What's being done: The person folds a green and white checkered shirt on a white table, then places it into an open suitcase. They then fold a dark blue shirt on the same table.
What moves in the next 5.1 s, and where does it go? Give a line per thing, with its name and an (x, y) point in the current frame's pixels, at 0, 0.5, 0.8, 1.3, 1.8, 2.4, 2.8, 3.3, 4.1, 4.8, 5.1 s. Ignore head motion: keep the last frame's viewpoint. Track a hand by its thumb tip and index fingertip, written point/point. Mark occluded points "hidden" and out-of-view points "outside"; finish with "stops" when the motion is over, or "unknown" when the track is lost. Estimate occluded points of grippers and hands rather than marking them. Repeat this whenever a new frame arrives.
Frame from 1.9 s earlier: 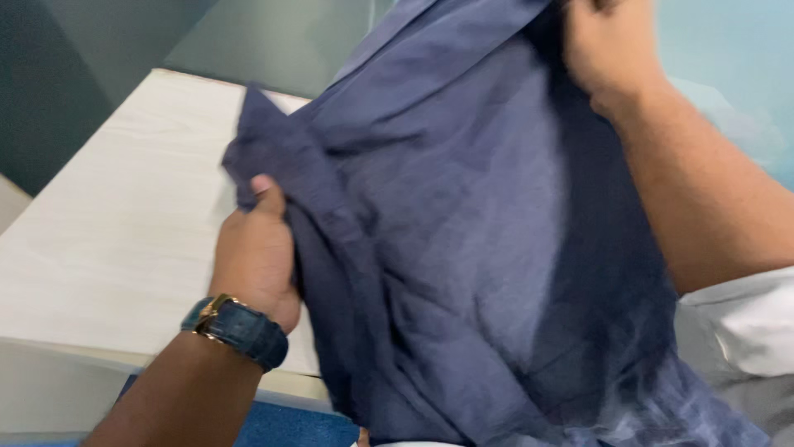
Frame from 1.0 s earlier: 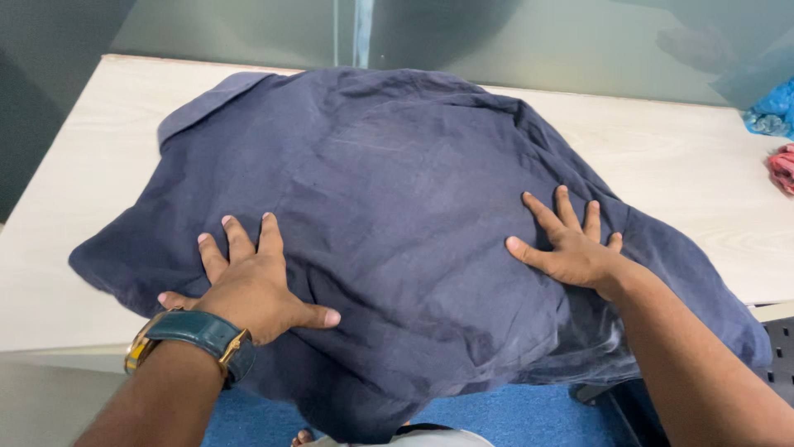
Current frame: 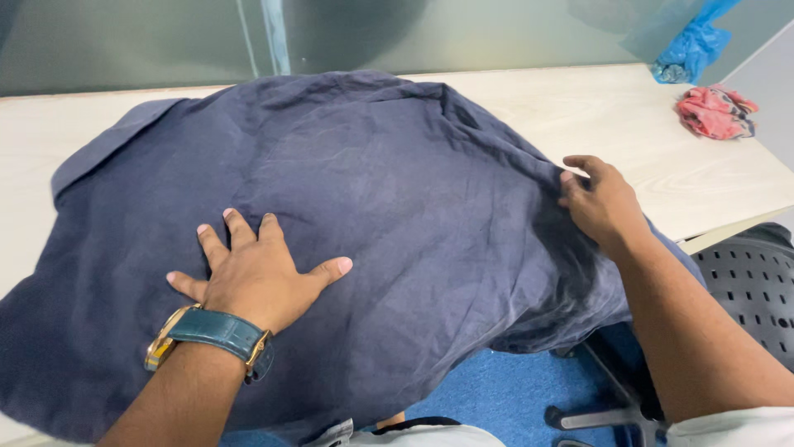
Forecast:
dark blue long-sleeved shirt: (360, 236) (353, 227) (366, 224) (362, 234) (367, 242) (373, 229) (371, 236) (394, 215) (418, 222) (394, 217) (395, 225)
left hand: (346, 266)/(265, 223) (342, 242)/(259, 203) (328, 248)/(238, 207) (306, 234)/(226, 245) (261, 178)/(205, 151) (225, 188)/(142, 191) (226, 199)/(173, 145) (239, 162)/(173, 146) (287, 143)/(224, 70) (235, 162)/(148, 150) (241, 175)/(158, 160)
right hand: (558, 179)/(562, 165) (492, 127)/(495, 116) outside (488, 115)/(491, 98) (553, 199)/(561, 175) (575, 107)/(592, 97) (561, 150)/(562, 155) (659, 51)/(669, 45) (481, 148)/(497, 120) (478, 113)/(490, 89) (472, 80)/(497, 58)

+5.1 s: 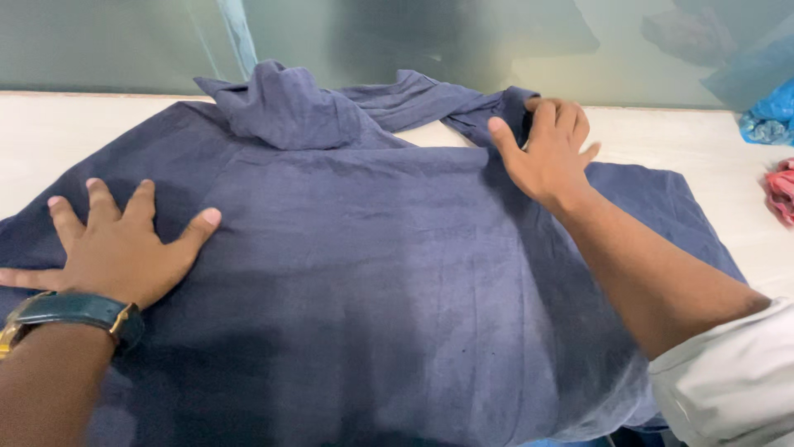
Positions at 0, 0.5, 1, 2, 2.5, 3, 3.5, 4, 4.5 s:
dark blue long-sleeved shirt: (372, 286) (322, 277) (314, 278) (340, 295) (337, 290) (349, 302) (341, 297) (323, 233) (336, 258)
left hand: (211, 211)/(137, 184) (220, 217)/(156, 179) (216, 214)/(158, 182) (218, 212)/(155, 206) (206, 226)/(138, 209) (121, 222)/(107, 160) (64, 216)/(40, 229) (20, 90)/(25, 92) (133, 187)/(87, 139)
right hand: (492, 129)/(532, 101) (356, 141)/(335, 57) (364, 147)/(397, 123) (586, 340)/(620, 346) (667, 294)/(685, 316) (537, 209)/(543, 161) (557, 158)/(560, 146) (550, 53)/(556, 40) (424, 202)/(428, 180)

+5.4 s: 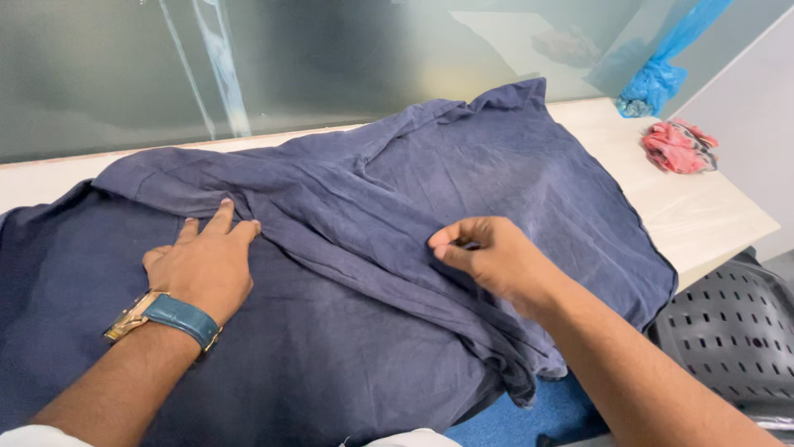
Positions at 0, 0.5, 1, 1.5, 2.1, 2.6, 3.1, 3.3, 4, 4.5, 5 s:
dark blue long-sleeved shirt: (341, 273) (327, 287) (327, 283) (356, 266) (385, 253) (391, 253) (378, 248) (375, 249) (381, 248) (377, 246) (365, 255)
left hand: (232, 262)/(254, 227) (221, 255)/(230, 218) (229, 253)/(237, 210) (225, 247)/(222, 205) (194, 243)/(181, 203) (165, 187)/(132, 158) (80, 163)/(81, 174) (73, 152)/(69, 165) (239, 199)/(185, 181) (237, 205)/(177, 191) (154, 235)/(146, 199)
right hand: (441, 247)/(434, 247) (471, 341)/(501, 330) (546, 187)/(532, 190) (534, 289)/(520, 272) (542, 213)/(536, 174) (572, 172)/(567, 172) (586, 70)/(590, 80) (560, 81)/(567, 87) (511, 178)/(514, 149) (561, 145)/(543, 120) (512, 162)/(494, 134)

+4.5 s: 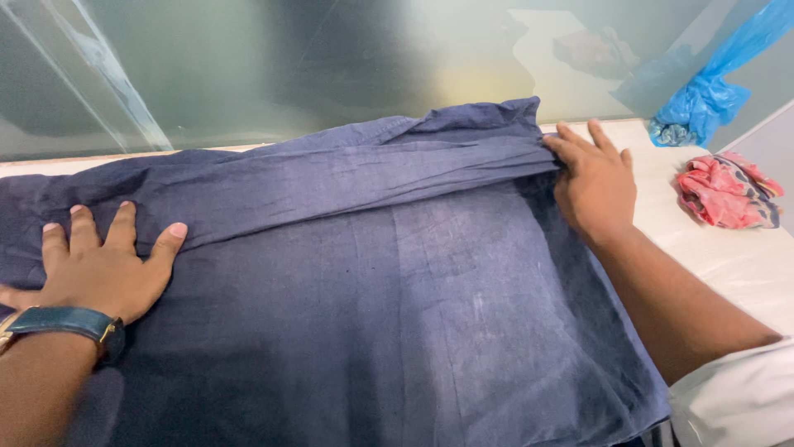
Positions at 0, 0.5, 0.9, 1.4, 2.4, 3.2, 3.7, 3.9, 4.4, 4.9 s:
dark blue long-sleeved shirt: (329, 286) (320, 292) (320, 292) (327, 285) (319, 300) (318, 321) (318, 332) (319, 336) (300, 345) (302, 341)
left hand: (178, 230)/(122, 209) (93, 255)/(91, 215) (26, 232)/(24, 214) (30, 236)/(31, 168) outside/(10, 278) outside (31, 354)/(0, 347) (46, 361)/(9, 345) (27, 333)/outside (112, 390)/(67, 372)
right hand: (566, 180)/(546, 149) (505, 195)/(487, 160) (476, 154)/(473, 132) (488, 165)/(487, 119) (547, 200)/(535, 186) (593, 237)/(590, 215) (614, 224)/(621, 219) (582, 262)/(586, 222) (589, 193)/(594, 184) (568, 287)/(572, 241)

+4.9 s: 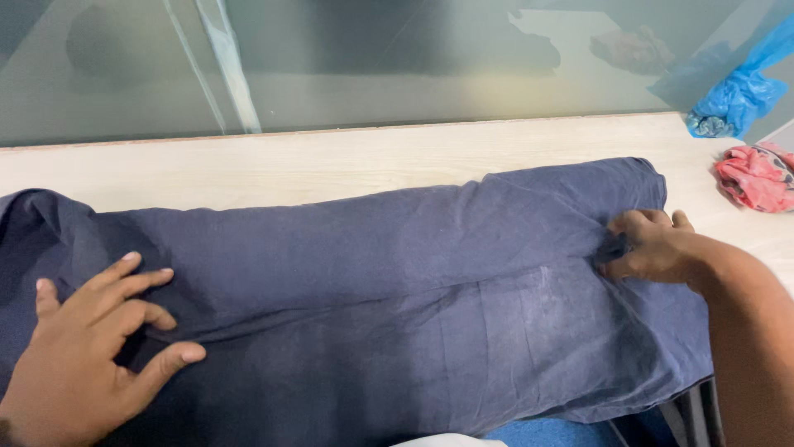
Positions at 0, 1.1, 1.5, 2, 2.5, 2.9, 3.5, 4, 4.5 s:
dark blue long-sleeved shirt: (360, 310) (364, 301) (366, 297) (394, 300) (355, 309) (332, 289) (336, 310) (332, 320) (326, 326)
left hand: (202, 342)/(163, 323) (227, 241)/(160, 215) (248, 253)/(184, 226) (253, 308)/(184, 261) (137, 382)/(59, 418) (101, 407)/(72, 415) outside/(169, 438) (130, 438)/(170, 397) (153, 419)/(172, 374)
right hand: (611, 271)/(615, 228) (538, 186)/(577, 172) (547, 201)/(585, 178) (511, 251)/(535, 211) (588, 331)/(681, 316) (630, 356)/(573, 388) (624, 376)/(546, 389) (606, 384)/(575, 383) (611, 389)/(577, 374)

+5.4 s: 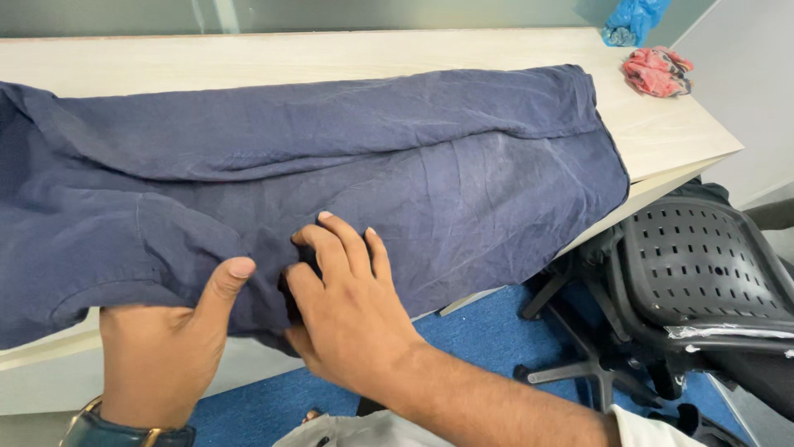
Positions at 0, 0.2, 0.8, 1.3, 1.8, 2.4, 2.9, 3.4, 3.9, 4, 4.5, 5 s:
dark blue long-sleeved shirt: (298, 192) (297, 190) (304, 198) (300, 198) (307, 204) (318, 197) (321, 191) (306, 198) (309, 202) (311, 208) (304, 217) (319, 211)
left hand: (252, 267)/(220, 264) (277, 305)/(208, 248) (242, 301)/(255, 274) (279, 421)/(268, 355) (244, 399)/(203, 393) (147, 417)/(131, 405) (152, 396)/(102, 400) (138, 303)/(168, 340) (220, 328)/(191, 333) (193, 332)/(163, 324) (74, 341)/(107, 364) (35, 325)/(76, 340)
right hand: (281, 335)/(295, 283) (309, 269)/(314, 249) (351, 181)/(359, 174) (356, 178)/(361, 178) (356, 175)/(365, 172) (383, 147)/(391, 152) (356, 172)/(363, 175) (340, 283)/(352, 269) (527, 212)/(523, 238) (538, 219)/(521, 257) (540, 236)/(478, 277) (507, 242)/(446, 269)

